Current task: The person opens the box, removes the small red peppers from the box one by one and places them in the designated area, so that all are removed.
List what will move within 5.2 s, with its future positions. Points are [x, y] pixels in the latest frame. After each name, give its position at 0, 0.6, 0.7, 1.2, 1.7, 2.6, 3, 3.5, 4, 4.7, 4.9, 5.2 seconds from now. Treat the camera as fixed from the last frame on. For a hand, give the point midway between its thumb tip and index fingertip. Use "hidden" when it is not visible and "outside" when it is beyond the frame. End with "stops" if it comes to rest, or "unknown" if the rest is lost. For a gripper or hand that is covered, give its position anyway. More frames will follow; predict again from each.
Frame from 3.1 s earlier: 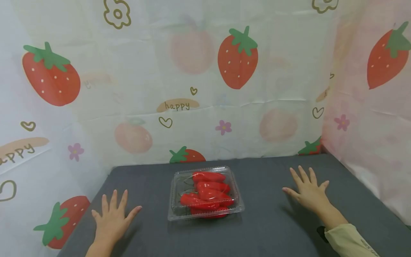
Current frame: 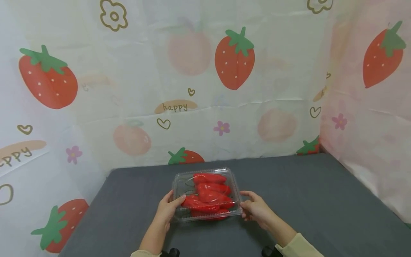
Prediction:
right hand: [236, 193] [238, 196] [238, 196] [237, 196] [234, 202] [236, 205] stops

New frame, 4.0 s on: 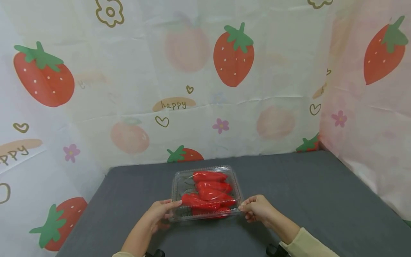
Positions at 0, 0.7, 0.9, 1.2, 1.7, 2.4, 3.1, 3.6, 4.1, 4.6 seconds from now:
left hand: [177, 196] [177, 199] [177, 200] [178, 200] [179, 210] [179, 211] [171, 200] [174, 192] stops
right hand: [235, 204] [235, 204] [235, 204] [236, 203] [236, 203] [236, 203] [236, 201] [236, 190] [235, 186] [235, 179]

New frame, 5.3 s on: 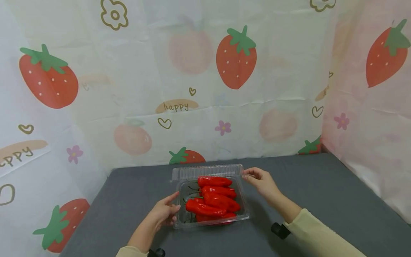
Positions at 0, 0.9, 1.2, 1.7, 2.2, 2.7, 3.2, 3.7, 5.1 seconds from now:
clear plastic clamshell box: [210, 196] [212, 196] [213, 196] [215, 197] [215, 196] [215, 197] [216, 197] [217, 199] [218, 202]
left hand: [179, 195] [182, 199] [182, 200] stops
right hand: [238, 172] [239, 163] [239, 162] [239, 160] [238, 161] [237, 165] [238, 167] [237, 170] [237, 171]

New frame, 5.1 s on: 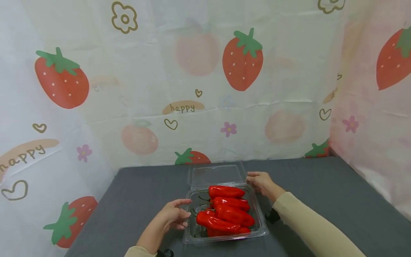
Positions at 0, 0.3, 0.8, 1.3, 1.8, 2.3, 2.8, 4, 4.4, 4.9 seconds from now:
small red pepper: [226, 192] [226, 192] [226, 192] [226, 192] [224, 190] [224, 192] [225, 192] [240, 179] [246, 177] [250, 174]
right hand: [242, 173] [241, 172] [237, 173] [225, 178] [222, 184] [223, 188] [225, 189] [235, 174] [239, 170] [245, 167]

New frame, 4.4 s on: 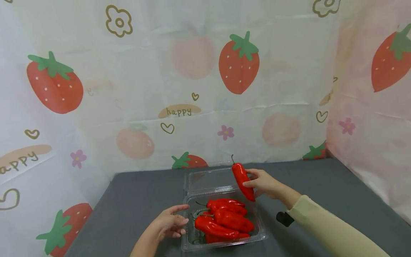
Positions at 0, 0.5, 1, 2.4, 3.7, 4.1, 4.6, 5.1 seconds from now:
small red pepper: [243, 181] [248, 178] [254, 174] [262, 174] [262, 183] stops
right hand: [237, 174] [243, 170] [249, 166] [258, 167] [258, 175] stops

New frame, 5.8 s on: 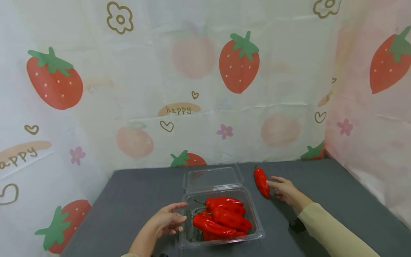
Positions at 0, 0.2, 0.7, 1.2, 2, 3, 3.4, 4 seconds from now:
right hand: [262, 176] [262, 175] [255, 176] [247, 179] [234, 193] [225, 206] [223, 210] [223, 211]

